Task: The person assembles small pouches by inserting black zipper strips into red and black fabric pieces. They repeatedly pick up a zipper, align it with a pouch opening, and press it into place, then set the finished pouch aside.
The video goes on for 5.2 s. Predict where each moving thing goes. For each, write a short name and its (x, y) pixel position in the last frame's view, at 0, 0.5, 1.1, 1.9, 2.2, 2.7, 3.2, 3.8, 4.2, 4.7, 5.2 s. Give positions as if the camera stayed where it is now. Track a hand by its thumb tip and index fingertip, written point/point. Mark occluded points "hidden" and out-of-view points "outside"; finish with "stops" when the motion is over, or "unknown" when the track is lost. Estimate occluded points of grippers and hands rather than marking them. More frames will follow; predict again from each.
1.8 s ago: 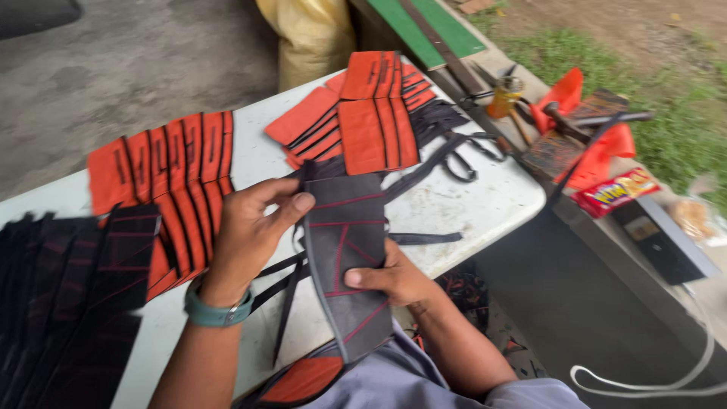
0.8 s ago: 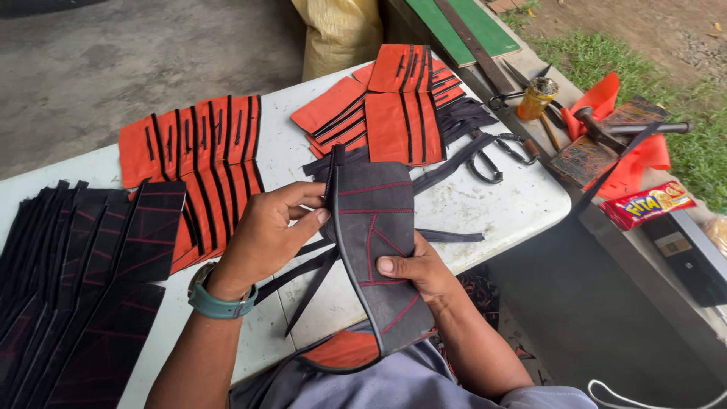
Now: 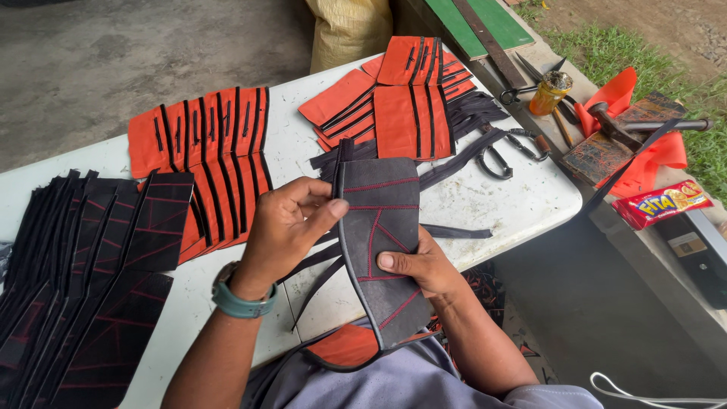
black and orange pouch panel with red stitching: (384, 268) (392, 234) (396, 248) (393, 241) (391, 238) (394, 243) (389, 240) (392, 241) (392, 238) stops
black zipper strip: (336, 256) (347, 226) (351, 230) (345, 228) (346, 231) (348, 233) (345, 235) (347, 236) (348, 244) (349, 255) (349, 259)
left hand: (342, 207)/(341, 201) (344, 192)/(355, 167) (339, 202)/(353, 180) (344, 215)/(352, 183) (343, 223)/(351, 191) (343, 229)/(350, 190) (344, 228)/(352, 193) (342, 228)/(351, 193) (346, 237)/(353, 201) (349, 250)/(355, 219) (349, 267)/(355, 249)
right hand: (380, 257)/(370, 220) (387, 239)/(375, 195) (399, 251)/(385, 202) (390, 242)/(383, 199) (388, 237)/(383, 196) (391, 243)/(383, 201) (387, 239)/(381, 199) (386, 238)/(381, 198) (388, 230)/(385, 192) (390, 221)/(394, 185) (393, 215)/(401, 179)

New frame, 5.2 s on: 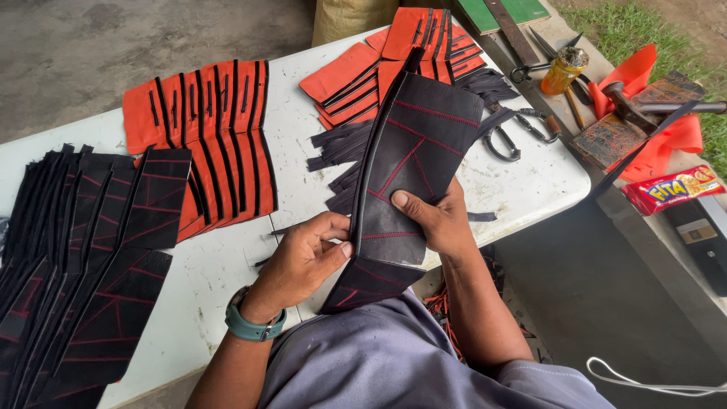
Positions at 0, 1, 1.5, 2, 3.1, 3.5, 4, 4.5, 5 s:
black and orange pouch panel with red stitching: (400, 216) (395, 214) (398, 207) (385, 233) (424, 218) (359, 208) (364, 241) (371, 241) (382, 216)
black zipper strip: (351, 239) (355, 238) (353, 218) (338, 249) (394, 233) (335, 201) (337, 211) (343, 214) (350, 222)
left hand: (351, 246)/(357, 229) (361, 247)/(353, 259) (359, 223)/(350, 233) (373, 146)/(367, 146) (394, 267)/(380, 270) (348, 215)/(342, 233) (329, 234)/(341, 198) (340, 222)/(347, 205) (347, 243)/(359, 216)
right hand: (397, 195)/(406, 157) (396, 198)/(408, 168) (398, 211)/(401, 183) (372, 234)/(383, 178) (459, 93)/(528, 61) (454, 232)/(419, 198) (372, 232)/(365, 195) (379, 237)/(369, 192) (382, 244)/(369, 211)

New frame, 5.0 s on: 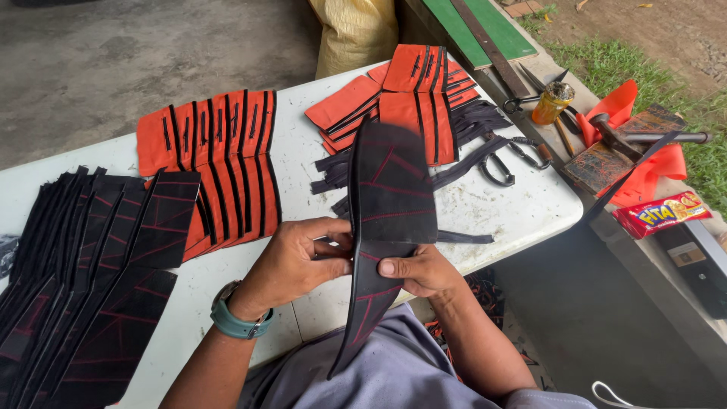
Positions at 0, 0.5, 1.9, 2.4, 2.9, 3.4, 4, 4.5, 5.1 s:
black and orange pouch panel with red stitching: (384, 239) (366, 246) (375, 225) (372, 228) (373, 226) (364, 232) (383, 247) (379, 248) (389, 240)
black zipper strip: (353, 244) (347, 240) (341, 236) (341, 238) (337, 235) (326, 214) (344, 218) (340, 225) (350, 222)
left hand: (350, 264)/(362, 239) (339, 249)/(344, 237) (335, 253)/(341, 244) (329, 257)/(345, 247) (340, 239)/(339, 243) (332, 216)/(331, 228) (338, 230)/(348, 209) (337, 235)/(347, 212) (343, 235)/(349, 217)
right hand: (383, 265)/(371, 234) (378, 252)/(363, 233) (367, 241)/(363, 220) (368, 245)/(360, 226) (359, 242)/(358, 229) (367, 266)/(356, 229) (379, 251)/(369, 219) (375, 249)/(367, 219) (383, 239)/(377, 215)

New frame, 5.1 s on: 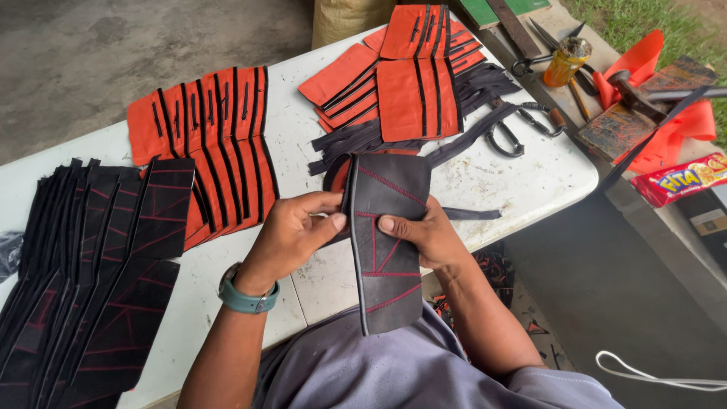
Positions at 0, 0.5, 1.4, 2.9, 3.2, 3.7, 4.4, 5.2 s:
black and orange pouch panel with red stitching: (389, 222) (385, 219) (389, 207) (398, 193) (398, 191) (403, 187) (377, 212) (349, 225)
black zipper strip: (346, 204) (345, 214) (351, 207) (356, 194) (356, 193) (356, 185) (332, 210) (319, 212)
left hand: (340, 219)/(346, 199) (341, 238)/(351, 208) (343, 263)/(351, 237) (345, 276)/(350, 222) (344, 277)/(348, 222) (348, 267)/(340, 219) (337, 259)/(319, 282) (315, 229)/(312, 242)
right hand: (381, 220)/(375, 195) (382, 217)/(379, 189) (385, 204)/(387, 183) (392, 221)/(391, 186) (389, 222)/(389, 187) (382, 224)/(387, 196) (371, 252)/(367, 215) (378, 312)/(352, 243)

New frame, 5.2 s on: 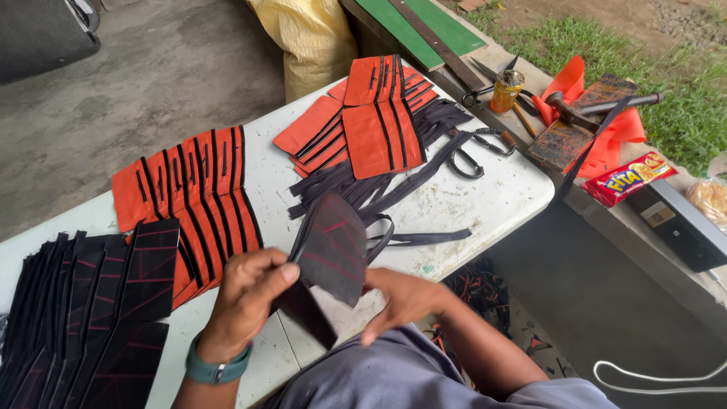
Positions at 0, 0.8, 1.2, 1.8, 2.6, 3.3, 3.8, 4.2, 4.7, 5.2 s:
black and orange pouch panel with red stitching: (327, 259) (328, 340) (307, 358) (315, 346) (280, 334) (97, 349) (75, 359) (50, 371) (85, 342) (85, 342)
black zipper strip: (298, 250) (315, 308) (324, 337) (322, 320) (315, 307) (91, 334) (49, 360) (41, 352) hidden hidden
black zipper strip: (382, 218) (382, 218) (382, 218) (382, 218) (382, 218) (382, 218) (375, 215) (368, 217) (376, 218) (366, 224)
left hand: (295, 267)/(294, 280) (344, 341)/(329, 346) (319, 343)/(315, 339) (226, 351)/(226, 350) (318, 316)/(302, 325) (151, 287)/(108, 295) (115, 313)/(68, 315) (155, 301)/(136, 298) (359, 279)/(350, 261) (343, 276)/(340, 272)
right hand: (366, 341)/(334, 276) (427, 268)/(418, 223) (349, 340)/(344, 329) (347, 321)/(356, 312) (403, 270)/(401, 264) (380, 260)/(376, 248) (364, 276)/(356, 258) (353, 290)/(346, 268) outside (353, 269)/(347, 254)

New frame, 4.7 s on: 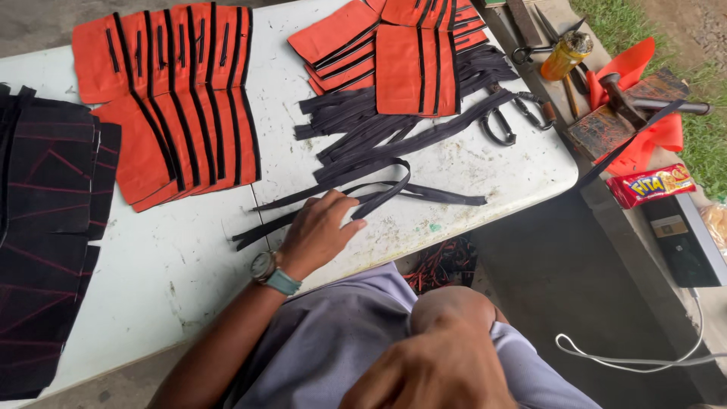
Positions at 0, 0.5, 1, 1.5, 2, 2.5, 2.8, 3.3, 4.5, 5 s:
black zipper strip: (386, 164) (378, 168) (332, 182) (269, 197) (149, 235) (294, 256) (271, 262) (270, 219) (273, 188) (303, 209)
black and orange pouch panel with red stitching: (399, 43) (399, 43) (399, 43) (399, 43) (399, 43) (402, 41) (416, 22) (329, 216) (352, 234) (349, 235)
left hand: (362, 225)/(355, 204) (348, 219)/(346, 214) (329, 203)/(321, 185) (171, 154)/(175, 159) outside/(13, 231) (293, 251)/(294, 248) (261, 232)/(260, 220) (282, 216)/(263, 241) (277, 164)/(285, 156) (303, 165)/(303, 139)
right hand: outside (362, 215)/(358, 197) (342, 192)/(347, 185) (321, 226)/(316, 224) (390, 163)/(388, 155) (396, 102)/(417, 71) (422, 88)/(425, 30) (320, 297)/(299, 224) (407, 198)/(397, 175) (359, 215)/(359, 160)

